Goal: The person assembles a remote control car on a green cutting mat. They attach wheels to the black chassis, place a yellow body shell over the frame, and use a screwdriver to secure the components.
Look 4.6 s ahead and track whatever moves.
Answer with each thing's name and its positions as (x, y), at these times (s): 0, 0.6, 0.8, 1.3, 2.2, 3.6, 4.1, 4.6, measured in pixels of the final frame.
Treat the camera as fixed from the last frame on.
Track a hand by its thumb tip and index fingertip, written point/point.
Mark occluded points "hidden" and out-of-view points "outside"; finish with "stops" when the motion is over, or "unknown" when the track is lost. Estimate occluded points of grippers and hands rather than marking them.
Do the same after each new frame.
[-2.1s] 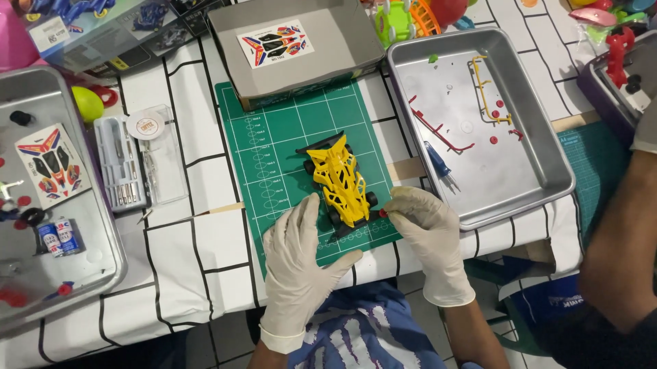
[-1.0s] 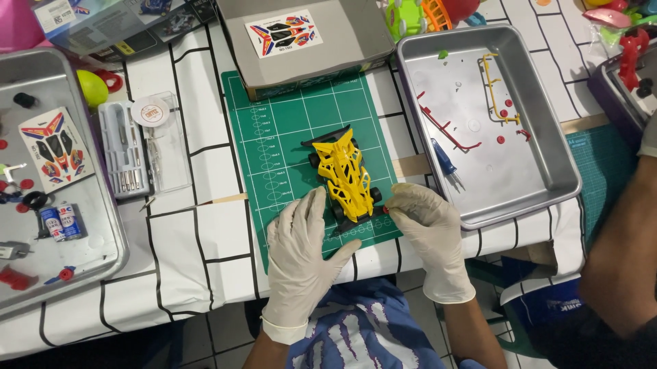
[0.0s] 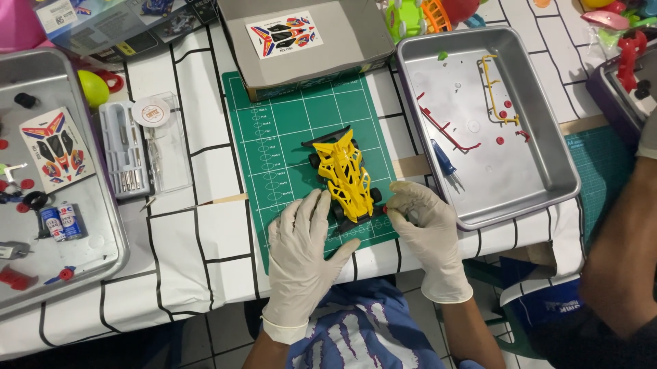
small blue-handled screwdriver: (446, 163) (446, 163) (446, 163) (446, 163) (446, 163) (446, 163) (448, 161) (469, 175)
left hand: (359, 239)/(324, 192) (358, 238)/(324, 193) (358, 239)/(324, 192) (359, 239)/(324, 192) (357, 238)/(326, 193) (356, 240)/(325, 196) (355, 238)/(327, 200) (379, 228)/(376, 195)
right hand: (391, 210)/(391, 188) (391, 212)/(388, 189) (391, 210)/(387, 189) (390, 211)/(385, 186) (392, 212)/(384, 188) (389, 212)/(385, 184) (450, 168)/(447, 163) (453, 184)/(459, 157)

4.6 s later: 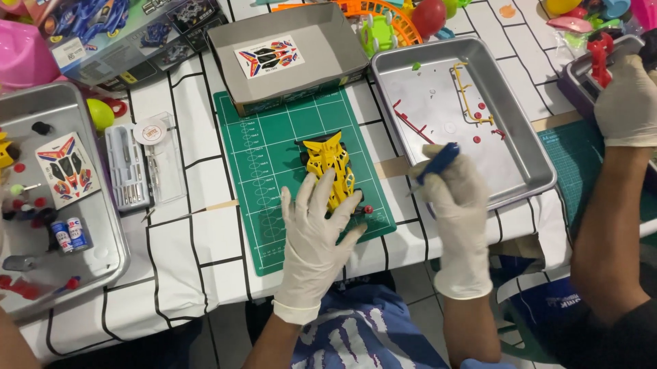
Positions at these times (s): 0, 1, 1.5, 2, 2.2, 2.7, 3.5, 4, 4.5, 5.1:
small blue-handled screwdriver: (437, 165) (391, 181) (390, 192) (392, 189) (395, 191) (389, 187) (392, 192) (480, 156) (453, 177) (455, 179)
left hand: (363, 223)/(357, 191) (361, 217)/(367, 200) (360, 217)/(365, 201) (360, 217)/(365, 199) (359, 218)/(366, 200) (361, 221)/(367, 201) (362, 218)/(366, 202) (364, 216)/(368, 198) (335, 229)/(321, 203) (326, 238)/(316, 218)
right hand: (426, 176)/(428, 150) (389, 180)/(382, 175) (370, 194)/(381, 184) (378, 193)/(378, 181) (376, 196)/(379, 186) (386, 186)/(377, 171) (377, 196)/(371, 187) (465, 162)/(465, 151) (459, 169)/(455, 166) (443, 133)/(431, 127)

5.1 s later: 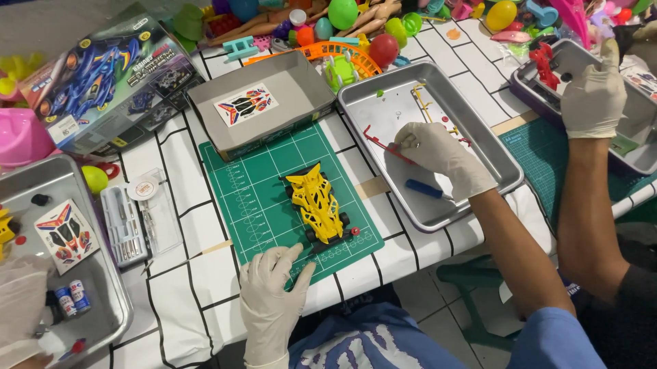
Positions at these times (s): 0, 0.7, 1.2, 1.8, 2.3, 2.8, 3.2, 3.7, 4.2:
small red roller wheel: hidden hidden (440, 137) (441, 132) (309, 247) (319, 249) (317, 250) stops
right hand: (408, 150)/(397, 146) (448, 148)/(439, 141) (445, 143)/(441, 135) (452, 135)/(438, 122) (315, 250)/(310, 234) (320, 251)/(318, 237) (327, 264)/(320, 248) (328, 261)/(319, 247) (313, 251)/(306, 240)

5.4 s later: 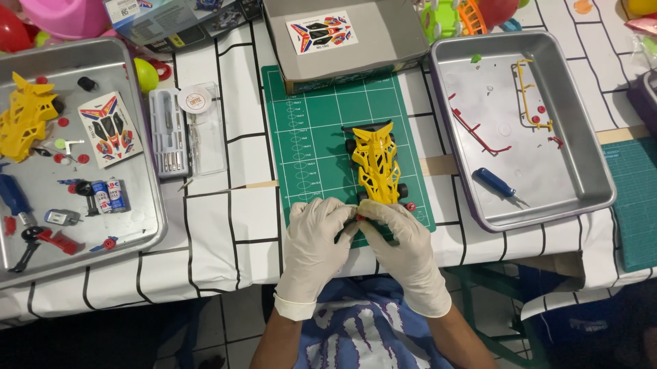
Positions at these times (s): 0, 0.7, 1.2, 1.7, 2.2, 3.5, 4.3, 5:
right hand: (361, 217)/(363, 206) (355, 217)/(360, 207) (358, 217)/(370, 194) (371, 219)/(386, 190) (364, 224)/(381, 190) (363, 222)/(387, 193) (364, 227)/(382, 189) (452, 226)/(464, 206)

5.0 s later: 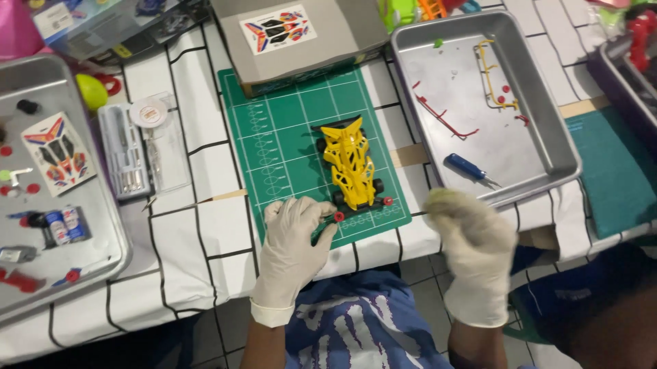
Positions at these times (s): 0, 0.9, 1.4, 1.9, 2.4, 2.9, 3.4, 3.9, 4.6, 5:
right hand: (427, 215)/(436, 194) (527, 124)/(519, 114) (521, 117)/(510, 111) (508, 120)/(497, 107) (350, 214)/(346, 202) (345, 215)/(339, 207) (349, 220)/(343, 212) (348, 219)/(341, 210) (348, 218)/(337, 210) (344, 219)/(334, 207)

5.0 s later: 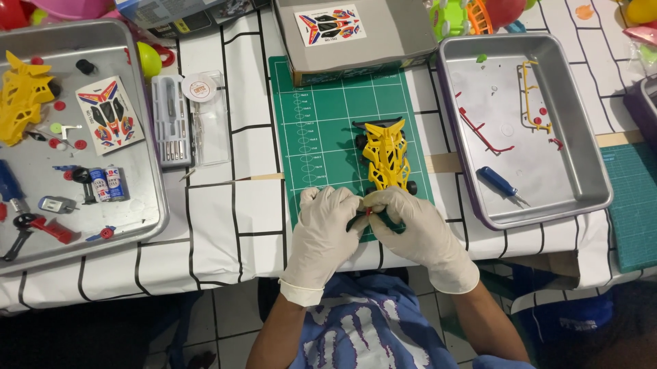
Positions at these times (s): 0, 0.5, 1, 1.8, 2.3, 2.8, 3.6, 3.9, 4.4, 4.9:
small blue-handled screwdriver: (499, 183) (499, 183) (499, 183) (499, 183) (499, 183) (493, 180) (517, 175) (400, 187) (396, 189) (376, 196)
right hand: (375, 217)/(368, 203) (372, 216)/(364, 206) (374, 213)/(365, 204) (374, 214)/(366, 204) (376, 220)/(367, 204) (504, 175)/(508, 167) (536, 181)/(523, 159) (413, 187)/(400, 175) (401, 190)/(392, 182) (371, 207)/(367, 187)

